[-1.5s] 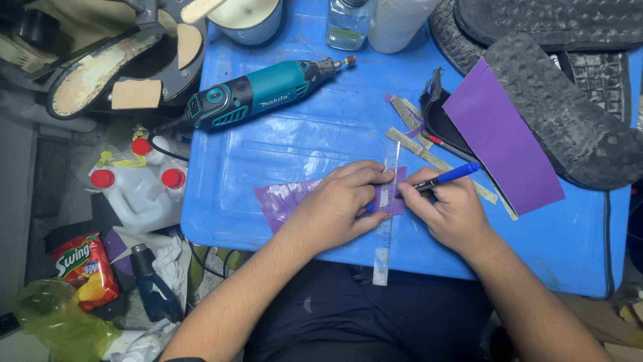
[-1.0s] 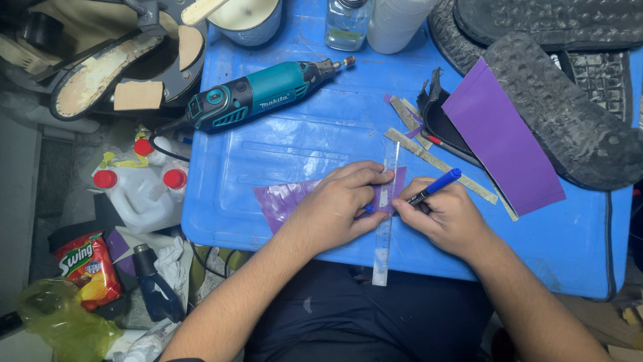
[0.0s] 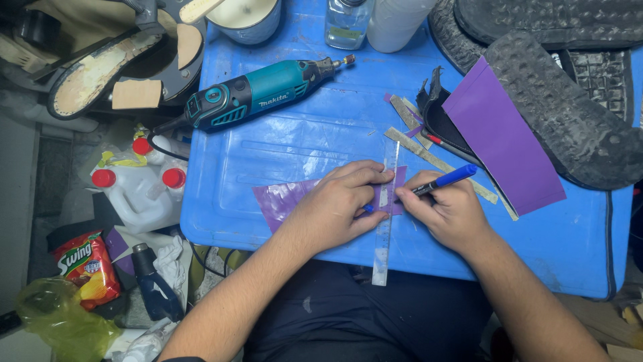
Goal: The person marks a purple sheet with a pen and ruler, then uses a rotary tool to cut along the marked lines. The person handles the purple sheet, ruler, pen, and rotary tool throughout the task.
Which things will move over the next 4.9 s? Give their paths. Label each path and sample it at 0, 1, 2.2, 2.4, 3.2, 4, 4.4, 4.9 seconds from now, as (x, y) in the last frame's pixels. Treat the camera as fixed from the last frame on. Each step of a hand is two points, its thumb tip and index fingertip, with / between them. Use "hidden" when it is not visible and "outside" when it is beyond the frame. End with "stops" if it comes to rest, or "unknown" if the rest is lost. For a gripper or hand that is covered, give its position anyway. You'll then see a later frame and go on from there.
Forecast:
small glossy purple sheet: (296, 199) (321, 199) (362, 181) (321, 208) stops
clear plastic ruler: (386, 213) (365, 206) (302, 203) (285, 202) (323, 166) (305, 174) stops
blue and black marker pen: (437, 183) (475, 179) (455, 221) (400, 262) (432, 216) (421, 188) (441, 192) (455, 190)
blue pen cap: (367, 208) (354, 207) (280, 192) (259, 192) (331, 169) (331, 184) stops
left hand: (384, 218)/(355, 215) (363, 214)/(353, 204) (300, 195)/(296, 189) (284, 197)/(284, 182) (343, 187)/(339, 161) (333, 186)/(329, 181) (334, 181)/(336, 178) (338, 179)/(333, 183)
right hand: (400, 194)/(402, 194) (430, 177)/(428, 171) (416, 213)/(439, 204) (369, 253)/(385, 241) (391, 221)/(418, 198) (381, 184)/(404, 175) (409, 173)/(420, 166) (418, 176)/(414, 165)

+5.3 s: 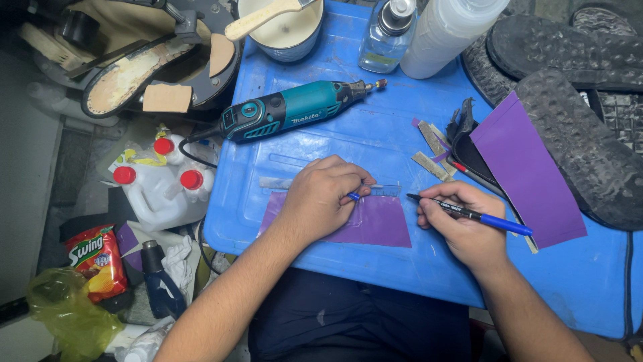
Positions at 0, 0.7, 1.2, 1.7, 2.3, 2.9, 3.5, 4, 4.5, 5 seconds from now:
clear plastic ruler: (331, 187) (331, 187) (331, 187) (330, 187) (330, 188) (329, 189) (333, 227) (338, 231) stops
blue and black marker pen: (469, 214) (469, 214) (466, 215) (447, 217) (447, 213) (448, 211) (469, 258) (460, 261) stops
blue pen cap: (354, 196) (353, 196) (352, 197) (352, 197) (352, 198) (352, 199) (359, 246) (365, 249) stops
left hand: (357, 194)/(356, 197) (364, 194)/(364, 189) (361, 196)/(348, 203) (363, 195)/(349, 202) (362, 195)/(348, 202) (360, 198)/(351, 202) (365, 244)/(365, 244) (379, 245)/(368, 245) stops
right hand: (424, 203)/(422, 194) (425, 203)/(423, 196) (422, 204)/(420, 197) (408, 207)/(405, 197) (409, 206)/(405, 198) (407, 204)/(406, 201) (428, 241)/(425, 225) (416, 249)/(418, 228) (417, 244)/(417, 226) (418, 241)/(419, 225)

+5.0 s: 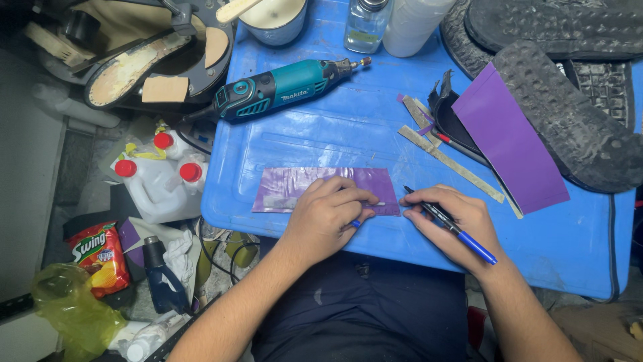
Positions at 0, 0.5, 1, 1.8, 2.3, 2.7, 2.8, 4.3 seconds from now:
clear plastic ruler: (333, 206) (331, 206) (329, 206) (330, 206) (329, 206) (321, 189) (335, 183) (379, 205)
blue and black marker pen: (450, 225) (468, 225) (457, 233) (444, 239) (445, 236) (467, 228) (467, 224) (448, 222)
blue pen cap: (356, 223) (354, 223) (355, 223) (353, 220) (352, 217) (339, 181) (337, 164) (363, 199)
left hand: (373, 217)/(354, 221) (373, 216)/(354, 222) (370, 216)/(353, 221) (371, 214)/(350, 220) (371, 213)/(362, 209) (347, 175)/(344, 176) (345, 170)/(342, 165) (379, 214)/(354, 207)
right hand: (407, 214)/(407, 198) (429, 219)/(422, 210) (409, 224)/(413, 215) (401, 229)/(407, 222) (401, 227)/(407, 219) (421, 210)/(419, 200) (425, 205)/(420, 194) (407, 207)/(405, 192)

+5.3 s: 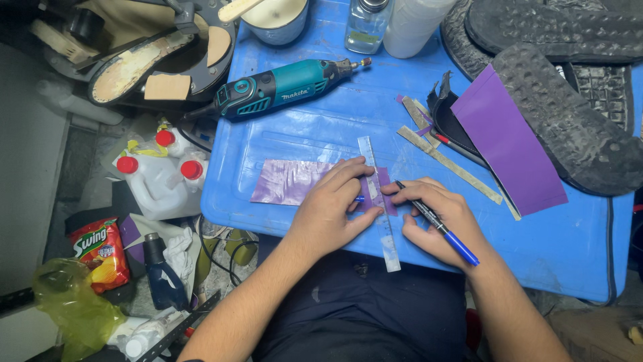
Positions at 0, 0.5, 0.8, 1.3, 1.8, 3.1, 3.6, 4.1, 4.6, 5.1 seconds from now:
blue and black marker pen: (437, 223) (440, 221) (454, 210) (455, 208) (456, 205) (426, 176) (430, 184) (426, 183) (430, 202) (431, 199)
left hand: (378, 212)/(355, 203) (377, 211)/(351, 209) (377, 211)/(349, 210) (379, 211)/(359, 201) (380, 212)/(354, 208) (378, 213)/(349, 211) (378, 213)/(346, 212) (377, 213)/(347, 213) stops
right hand: (406, 218)/(394, 200) (414, 215)/(396, 199) (420, 202)/(401, 186) (420, 194)/(401, 179) (419, 193)/(401, 178) (393, 175)/(392, 167) (394, 186)/(394, 179) (393, 186)/(392, 181) (396, 214)/(395, 211) (397, 211)/(396, 208)

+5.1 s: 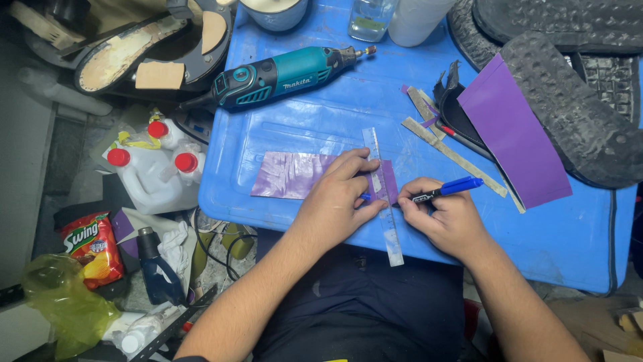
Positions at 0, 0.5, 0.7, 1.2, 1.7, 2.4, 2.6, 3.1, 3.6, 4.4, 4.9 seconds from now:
clear plastic ruler: (383, 197) (384, 197) (384, 197) (384, 197) (341, 182) (340, 179) (340, 179) (337, 175) (300, 130) (290, 62) (290, 62)
blue and black marker pen: (437, 192) (428, 153) (429, 155) (438, 200) (466, 225) (457, 229) (456, 225) (432, 144) (403, 94) (382, 111) (293, 57)
blue pen cap: (366, 197) (365, 197) (365, 197) (365, 198) (367, 210) (394, 226) (401, 225) (432, 98) hidden hidden hidden
left hand: (381, 208)/(357, 205) (382, 208)/(356, 205) (382, 208)/(354, 207) (382, 207)/(355, 207) (373, 225)/(362, 208) (388, 230)/(388, 220) (385, 231)/(390, 214) (344, 191)/(334, 168) (295, 131)/(297, 119) (368, 141)/(359, 111) (263, 61)/(257, 53)
right hand: (402, 204)/(401, 201) (393, 161)/(393, 158) (394, 160)/(394, 157) (406, 211)/(405, 210) (434, 220)/(421, 207) (419, 227)/(409, 220) (422, 222)/(410, 219) (436, 147)/(426, 116) (410, 97)/(409, 71) (407, 115)/(394, 95) (410, 102)/(421, 81)

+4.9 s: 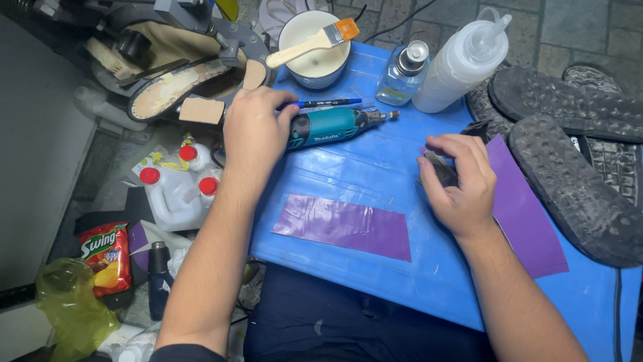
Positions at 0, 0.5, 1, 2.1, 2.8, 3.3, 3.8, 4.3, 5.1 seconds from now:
small glossy purple sheet: (344, 227) (328, 226) (340, 196) (340, 196) (340, 200) (345, 193) stops
blue and black marker pen: (321, 104) (323, 88) stops
teal Makita rotary tool: (321, 127) (310, 132) (384, 247) (483, 259) (537, 270) (469, 264) (453, 268) (455, 260) (451, 263)
left hand: (297, 107)/(292, 99) (317, 156)/(308, 109) (379, 295)/(363, 239) (408, 295)/(406, 278) (389, 235)/(389, 198) (383, 223)/(394, 210) stops
right hand: (422, 158)/(433, 142) (359, 256)/(351, 217) (414, 255)/(381, 222) (529, 252)/(483, 219) (504, 289)/(509, 226) (445, 283)/(443, 227) (436, 287)/(430, 233) (435, 280)/(434, 227) (433, 279)/(433, 227)

